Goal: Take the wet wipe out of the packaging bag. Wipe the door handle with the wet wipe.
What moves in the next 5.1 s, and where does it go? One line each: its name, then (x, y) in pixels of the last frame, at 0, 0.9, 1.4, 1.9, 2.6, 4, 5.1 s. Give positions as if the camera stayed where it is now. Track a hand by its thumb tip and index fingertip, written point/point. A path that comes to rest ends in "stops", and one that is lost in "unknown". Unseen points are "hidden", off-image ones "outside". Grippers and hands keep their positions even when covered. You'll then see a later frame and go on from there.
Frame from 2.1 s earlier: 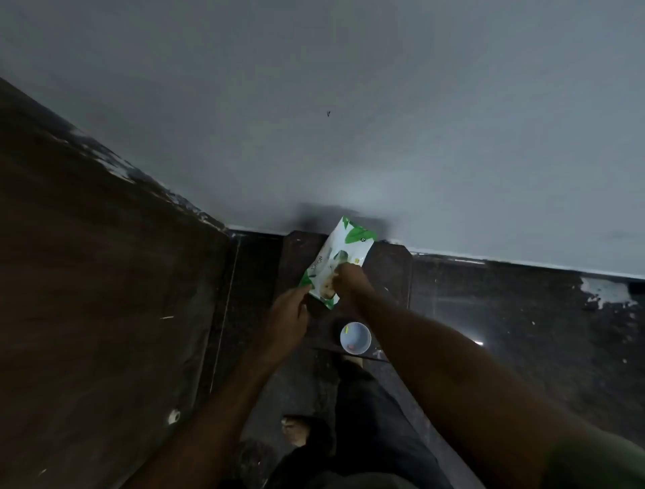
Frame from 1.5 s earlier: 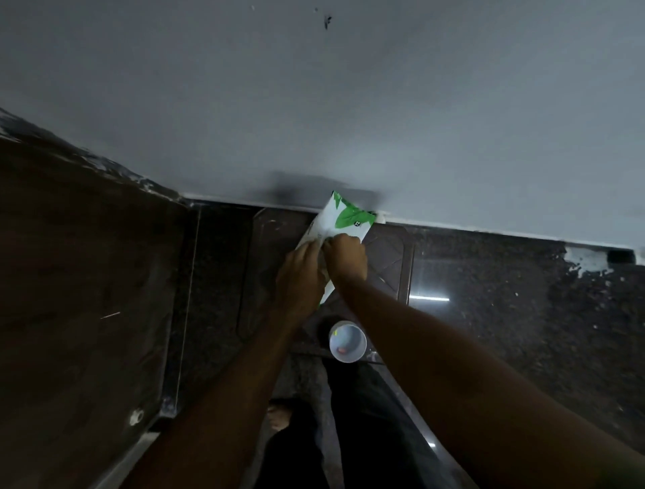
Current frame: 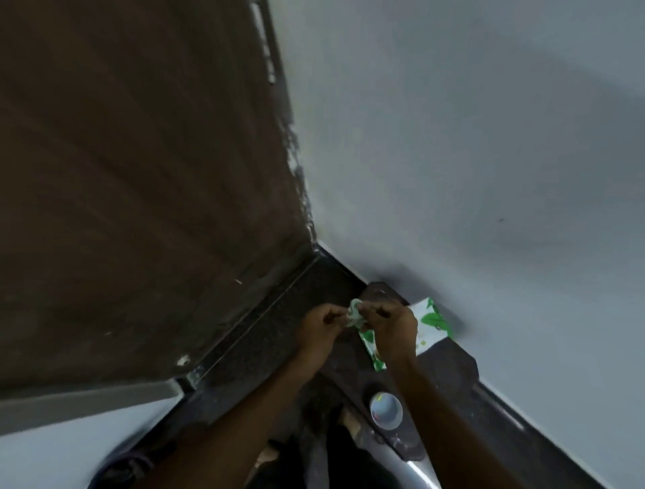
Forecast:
pale green wet wipe: (355, 314) (1, 424) outside outside outside outside outside
left hand: (347, 319)/(347, 317) (16, 425)/(10, 437) outside outside outside outside outside
right hand: (361, 308)/(359, 308) (3, 422)/outside outside outside outside outside outside

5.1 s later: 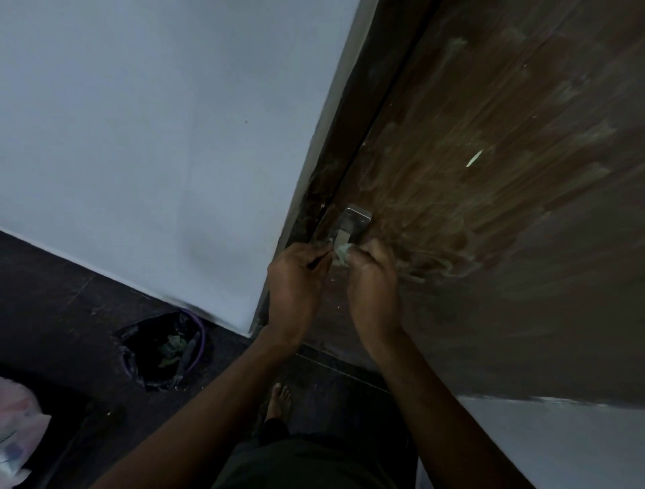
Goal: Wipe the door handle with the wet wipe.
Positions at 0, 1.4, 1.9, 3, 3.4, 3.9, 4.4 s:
pale green wet wipe: (343, 254) (382, 280) (356, 268) (352, 269) (328, 247) (339, 234) (337, 245)
left hand: (330, 257)/(330, 244) (346, 277)/(347, 267) (347, 277)/(344, 272) (328, 266)/(327, 249) (327, 255)/(332, 240) (332, 234)/(338, 225) (327, 255)/(330, 241)
right hand: (362, 266)/(355, 259) (379, 285)/(379, 280) (354, 274)/(352, 270) (348, 275)/(349, 265) (324, 259)/(318, 252) (331, 288)/(332, 281) (333, 284)/(336, 273)

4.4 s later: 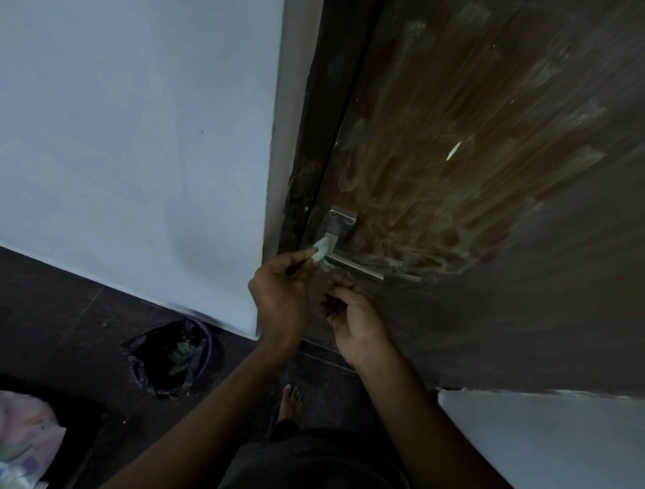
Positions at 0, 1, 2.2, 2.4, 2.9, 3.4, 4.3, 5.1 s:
pale green wet wipe: (322, 248) (347, 271) (339, 249) (335, 247) (319, 233) (342, 264) (373, 286) (339, 275)
left hand: (313, 259)/(314, 245) (334, 282)/(352, 270) (322, 262)/(322, 249) (323, 263)/(322, 247) (308, 267)/(315, 248) (317, 258)/(318, 243) (325, 257)/(320, 244) (346, 285)/(348, 277)
right hand: (323, 288)/(324, 277) (342, 279)/(334, 269) (337, 245)/(334, 240) (341, 236)/(341, 227) (319, 255)/(317, 235) (348, 269)/(342, 254) (377, 290)/(375, 281) (342, 288)/(336, 277)

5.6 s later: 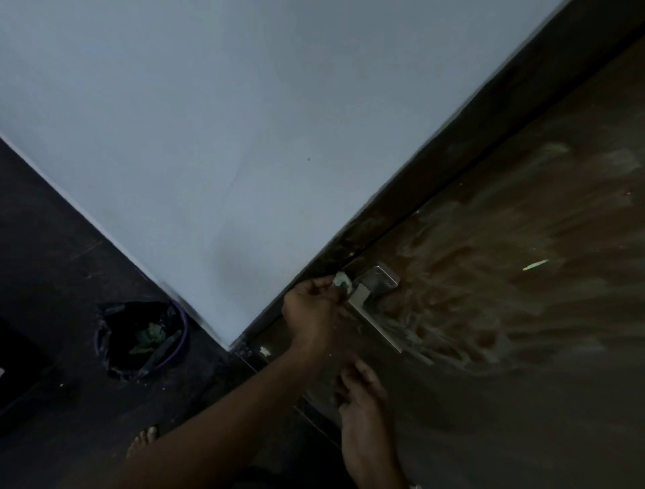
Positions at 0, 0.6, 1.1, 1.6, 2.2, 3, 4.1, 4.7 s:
pale green wet wipe: (343, 282) (349, 293) (340, 289) (346, 296) (357, 276) (393, 297) (377, 291) (369, 288)
left hand: (340, 286)/(339, 283) (347, 304)/(345, 300) (342, 305)/(341, 298) (351, 311)/(350, 304) (344, 279)/(350, 264) (386, 301)/(388, 293) (364, 300)/(373, 295) (355, 289)/(363, 279)
right hand: (338, 371)/(342, 356) (326, 387)/(321, 365) (321, 385)/(319, 369) (324, 378)/(320, 366) (323, 375)/(323, 358) (323, 373)/(322, 364) (397, 320)/(397, 301) (371, 286)/(366, 294)

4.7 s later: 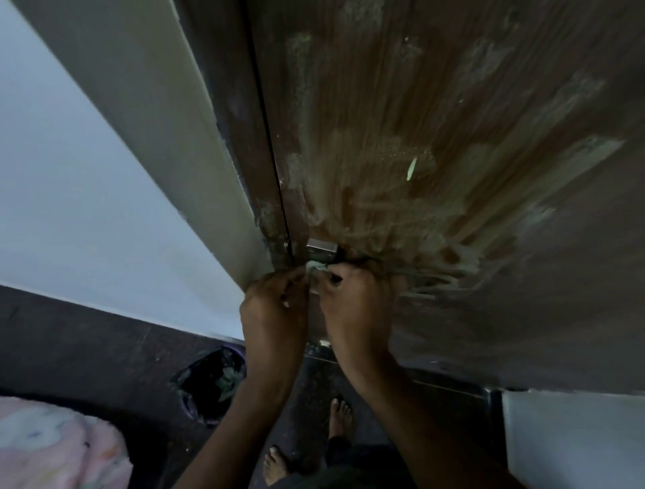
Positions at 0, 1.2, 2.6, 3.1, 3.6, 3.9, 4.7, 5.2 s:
pale green wet wipe: (316, 268) (321, 272) hidden (301, 279) (302, 273) (303, 270) (304, 275) (351, 280)
left hand: (304, 276)/(307, 263) (293, 317)/(299, 277) unknown
right hand: (314, 267)/(320, 275) (333, 273)/(338, 266) unknown

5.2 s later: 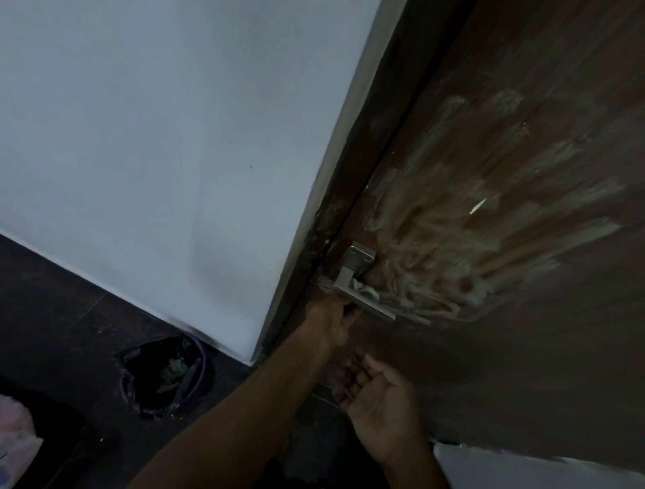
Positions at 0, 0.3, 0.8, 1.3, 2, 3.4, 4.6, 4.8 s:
pale green wet wipe: (364, 290) (353, 288) (362, 262) (349, 276) (348, 243) (307, 250) (332, 247) (323, 262)
left hand: (360, 295)/(353, 286) (341, 290)/(343, 285) (368, 272)/(370, 262) (340, 285)/(337, 274) (327, 281)/(327, 259) (312, 269)/(312, 261) (328, 255)/(330, 254) (320, 273)/(320, 271)
right hand: (361, 358)/(347, 350) (364, 362)/(350, 353) (365, 306)/(365, 289) (351, 277)/(354, 261) (354, 252)/(344, 236) (320, 257)/(320, 256) (341, 300)/(328, 294) (335, 302)/(323, 296)

